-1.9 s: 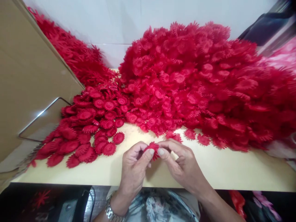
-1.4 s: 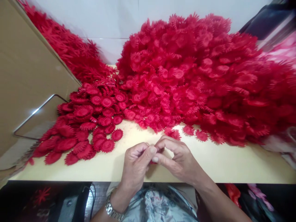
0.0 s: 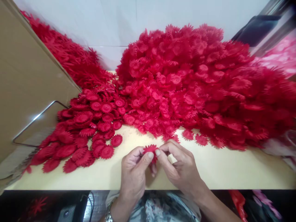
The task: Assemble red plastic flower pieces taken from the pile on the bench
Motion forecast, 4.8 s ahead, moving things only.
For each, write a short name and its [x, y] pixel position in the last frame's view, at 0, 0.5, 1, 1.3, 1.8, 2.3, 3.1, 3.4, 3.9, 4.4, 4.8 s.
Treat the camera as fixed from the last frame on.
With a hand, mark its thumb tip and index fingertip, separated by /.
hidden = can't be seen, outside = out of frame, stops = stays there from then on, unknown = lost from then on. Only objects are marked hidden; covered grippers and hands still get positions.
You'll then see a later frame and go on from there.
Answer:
red plastic flower piece stack: [151, 152] [148, 159] [151, 157] [153, 161] [174, 140] [167, 147] [170, 160] [168, 162] [163, 144] hidden hidden
red plastic flower piece: hidden hidden hidden hidden [155, 142] [157, 143] [162, 146] [162, 146] hidden hidden hidden
left hand: [153, 151]/[153, 157] [151, 153]/[146, 167] [149, 159]/[152, 166] [152, 161]/[149, 173] [155, 148]/[154, 152] [164, 147]/[162, 156] [165, 164]/[165, 171] [160, 158]/[160, 166] [158, 148]/[160, 150] [155, 143]/[160, 145] [146, 136]/[154, 132]
right hand: [161, 150]/[160, 160] [154, 157]/[155, 161] [158, 156]/[156, 164] [161, 157]/[160, 164] [178, 139]/[176, 147] [178, 148]/[168, 149] [166, 163]/[171, 170] [167, 168]/[171, 173] [175, 142]/[175, 134] [174, 137]/[167, 137] [167, 133]/[162, 136]

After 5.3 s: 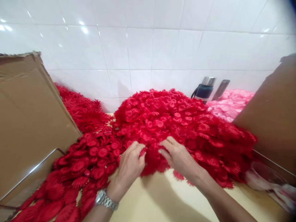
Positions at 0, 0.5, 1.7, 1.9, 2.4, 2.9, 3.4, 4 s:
red plastic flower piece stack: hidden hidden hidden [89, 215] [95, 205] [99, 212] [143, 206] [157, 207]
left hand: [141, 151]/[148, 148] [156, 138]/[159, 129] [108, 215]/[114, 216] outside [95, 209]/[101, 198] [97, 212]/[99, 210] [143, 199]/[140, 202] [159, 202]/[156, 199]
right hand: [162, 148]/[159, 148] [171, 135]/[168, 129] unknown

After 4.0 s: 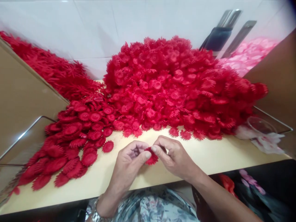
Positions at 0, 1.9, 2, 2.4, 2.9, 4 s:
red plastic flower piece stack: [151, 156] hidden hidden [161, 146] [149, 147] [129, 146]
right hand: [153, 147]/[157, 156] [252, 127]/[258, 135] [248, 128]/[253, 136] [267, 133]/[258, 127] [153, 167]/[144, 155] [133, 174]/[122, 160]

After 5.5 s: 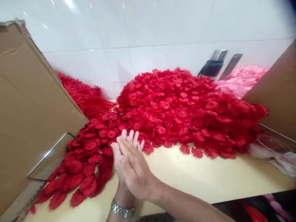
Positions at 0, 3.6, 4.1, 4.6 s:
left hand: [114, 146]/[121, 132] [100, 153]/[113, 134] [117, 146]/[124, 141] [106, 147]/[118, 133]
right hand: [115, 156]/[115, 138] [105, 159]/[108, 133] [127, 123]/[118, 119] [102, 158]/[104, 139]

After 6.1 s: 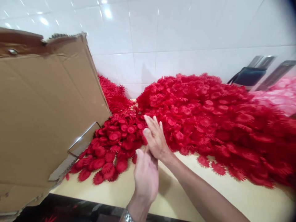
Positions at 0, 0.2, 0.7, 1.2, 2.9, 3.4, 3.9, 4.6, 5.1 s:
red plastic flower piece stack: hidden [150, 154] [146, 159] hidden [167, 159] [175, 162] [182, 165] [172, 167] [170, 164]
left hand: [139, 144]/[150, 136] [144, 147]/[149, 141] [145, 145]/[148, 144] [128, 145]/[128, 132] [176, 163]/[171, 152] unknown
right hand: [141, 133]/[141, 120] [162, 122]/[149, 117] [150, 126]/[141, 127] [127, 152]/[127, 134] [216, 172]/[204, 160] outside outside [178, 196]/[170, 174] [174, 184]/[167, 166]

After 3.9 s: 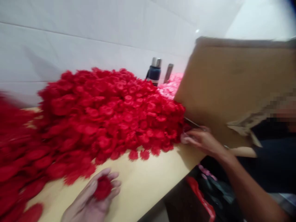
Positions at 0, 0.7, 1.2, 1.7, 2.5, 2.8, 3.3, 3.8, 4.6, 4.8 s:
red plastic flower piece stack: [103, 187] [80, 208] [75, 207] [66, 220] outside [89, 213] outside [78, 221] [70, 208] [83, 200]
left hand: [102, 184]/[105, 173] [71, 203]/[84, 195] [67, 204]/[82, 191] [76, 208]/[75, 205] [80, 205]/outside [90, 192]/[97, 209] [85, 207]/[90, 207] [74, 202]/[83, 217] [76, 197]/[82, 192] [78, 195]/[86, 186]
right hand: [188, 138]/[188, 140] outside outside/[68, 214] [101, 210]/[82, 205] [103, 203]/[89, 202] [91, 210]/[90, 207] [103, 142]/[95, 139] outside/[77, 217] [107, 144]/[103, 136] [87, 202]/[83, 189]

